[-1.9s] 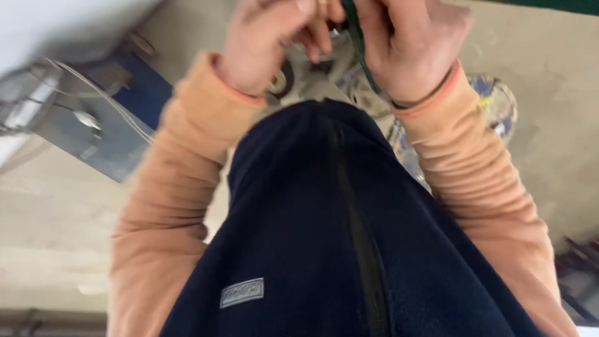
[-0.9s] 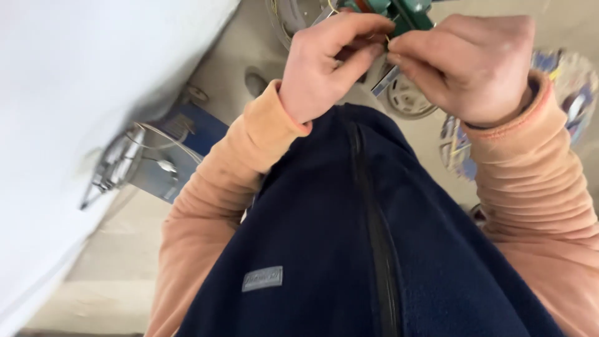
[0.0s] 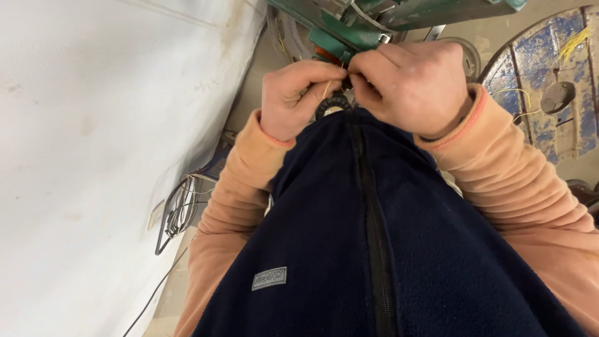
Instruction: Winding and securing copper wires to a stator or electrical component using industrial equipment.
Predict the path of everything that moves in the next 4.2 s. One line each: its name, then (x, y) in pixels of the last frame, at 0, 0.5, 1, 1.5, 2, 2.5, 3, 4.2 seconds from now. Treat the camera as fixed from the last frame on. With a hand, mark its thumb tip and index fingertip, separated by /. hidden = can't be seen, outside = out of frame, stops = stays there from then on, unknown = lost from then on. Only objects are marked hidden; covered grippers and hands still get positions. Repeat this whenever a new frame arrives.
short yellow string: (328, 87) (336, 74) (351, 77) (351, 68) (353, 67) (355, 70) (363, 72) (348, 81)
left hand: (335, 86)/(340, 77) (337, 81)/(345, 76) (341, 82)/(348, 80) (325, 91)/(334, 85) (328, 96)/(339, 89) (330, 61)/(327, 54) (339, 83)/(341, 76) (337, 84)/(341, 77)
right hand: (355, 73)/(360, 72) (347, 69)/(346, 57) (360, 80)/(371, 76) (388, 43)/(403, 66) (390, 33)/(401, 59) (387, 86)/(401, 99) (391, 76)/(404, 88) (360, 83)/(363, 71)

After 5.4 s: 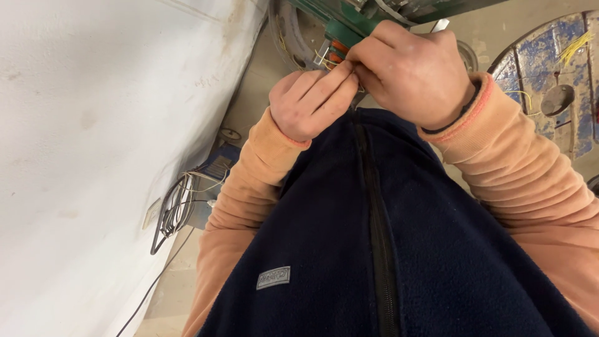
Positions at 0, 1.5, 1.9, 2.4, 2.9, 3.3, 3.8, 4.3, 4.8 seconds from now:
green winding frame with copper coils: (356, 23) (344, 24) (353, 39) (353, 39) (353, 39) (353, 39) (353, 39) (407, 64) (440, 58)
short yellow string: (356, 75) (351, 67) (319, 67) (319, 67) (319, 67) (319, 67) (319, 67) hidden hidden
short yellow string: (532, 115) (532, 115) (532, 115) (532, 115) (532, 115) (484, 119) (486, 114) (453, 52) outside
left hand: (343, 76)/(354, 74) (361, 108)/(369, 100) (345, 107)/(344, 102) (433, 152)/(427, 148) (448, 137)/(451, 133) (448, 139)/(450, 132) (414, 135)/(410, 130) (374, 135)/(369, 131) (348, 129)/(344, 123)
right hand: (359, 65)/(360, 62) (367, 41)/(358, 30) (531, 126)/(530, 122) (571, 140)/(572, 140) (539, 108)/(541, 93) (537, 104)/(534, 99) (531, 104)/(532, 101) (468, 72)/(463, 68) outside

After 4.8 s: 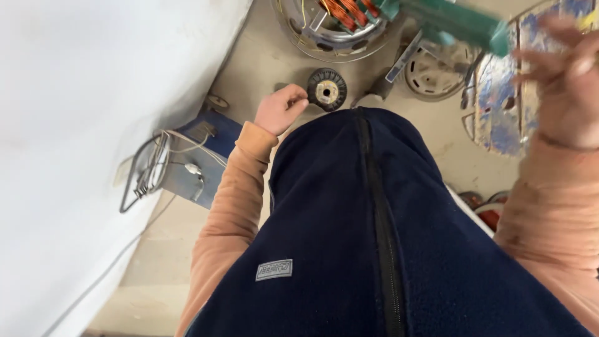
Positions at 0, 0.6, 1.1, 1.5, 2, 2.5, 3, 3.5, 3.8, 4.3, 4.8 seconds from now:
green winding frame with copper coils: (402, 7) (334, 18) (293, 39) (284, 40) (296, 48) (300, 55) (325, 37) stops
short yellow string: (588, 21) (467, 101) (382, 158) (431, 146) (409, 136) (393, 147) (329, 126) (342, 111) (366, 147) (347, 128) (360, 62)
left hand: (306, 102)/(303, 96) (306, 111)/(306, 105) (304, 104)/(295, 91) (298, 76)/(279, 62) (304, 98)/(267, 72) (315, 87)/(269, 56) (338, 136)/(322, 90) (307, 134)/(310, 129) (335, 163)/(343, 149) (328, 153)/(328, 139) (325, 96)/(334, 89)
right hand: (564, 59)/(559, 37) (563, 57)/(549, 69) (397, 126)/(399, 125) (410, 117)/(410, 105) (388, 113)/(389, 106) (375, 118)/(373, 114) (348, 112)/(339, 106) (439, 86)/(441, 76) (349, 189)/(310, 124) (356, 131)/(350, 111) (388, 59)/(386, 63)

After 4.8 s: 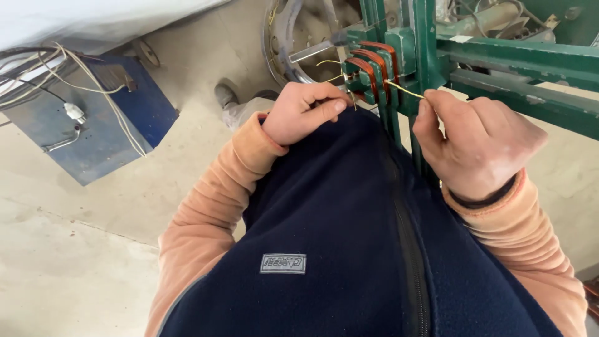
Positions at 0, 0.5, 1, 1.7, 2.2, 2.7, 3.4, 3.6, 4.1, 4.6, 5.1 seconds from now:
short yellow string: (405, 90) (387, 96) (365, 96) (377, 83) (361, 95) (361, 91) (358, 95) (363, 95) (367, 89) (379, 93) (372, 95)
left hand: (341, 104)/(349, 102) (349, 98)/(359, 80) (334, 115)/(341, 115) (360, 116)/(370, 102) (352, 113)/(354, 107) (346, 99)/(354, 91) (346, 108)/(354, 101) (345, 108)/(354, 97) (332, 100)/(342, 87) (361, 92)/(379, 79) (361, 94)/(366, 83)
right hand: (435, 99)/(435, 101) (402, 98)/(403, 101) (395, 97)/(400, 95) (368, 118)/(378, 115) (375, 99)/(368, 80) (363, 99)/(370, 96) (363, 95)/(366, 86) (366, 107)/(379, 102) (381, 99)/(398, 105) (381, 99)/(395, 102) (377, 100)/(393, 103)

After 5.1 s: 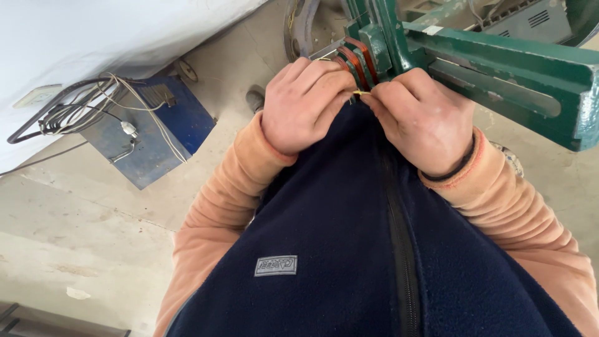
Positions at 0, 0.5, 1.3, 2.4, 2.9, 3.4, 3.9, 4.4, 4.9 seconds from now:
short yellow string: (360, 93) (347, 105) (353, 85) (358, 84) (372, 91) (358, 93) (355, 98) (356, 94) (356, 89)
left hand: (349, 92)/(351, 81) (333, 109)/(337, 101) (314, 95)/(313, 92) (326, 102)/(329, 104) (352, 110)/(362, 98) (347, 110)/(350, 102) (343, 103)/(345, 94) (339, 93)/(349, 96) (336, 94)/(350, 101)
right hand: (368, 97)/(382, 100) (353, 111)/(356, 100) (401, 83)/(406, 96) (388, 75)/(398, 89) (368, 110)/(377, 108) (369, 104)/(362, 84) (356, 107)/(362, 101) (355, 91)/(343, 61) (362, 95)/(363, 84)

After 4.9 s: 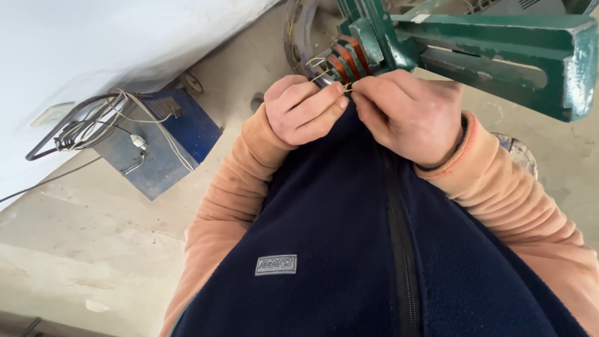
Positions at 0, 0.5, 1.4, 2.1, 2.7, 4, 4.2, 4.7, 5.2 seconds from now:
short yellow string: (347, 88) (348, 99) (305, 80) stops
short yellow string: hidden hidden hidden (464, 148) (443, 142) hidden hidden (450, 158) (462, 160)
left hand: (330, 95)/(344, 101) (336, 105)/(345, 105) (338, 139)/(343, 128) (403, 182)/(401, 177) (401, 163)/(397, 161) (449, 169)/(484, 139) (452, 168)/(484, 140) (456, 163)/(463, 152) (465, 161)/(457, 157)
right hand: (355, 94)/(355, 84) (360, 106)/(361, 100) (379, 180)/(391, 164) (478, 177)/(485, 169) (456, 158)/(460, 157) (448, 166)/(444, 162) (446, 163)/(443, 162) (455, 161)/(451, 162) (463, 159)/(456, 165)

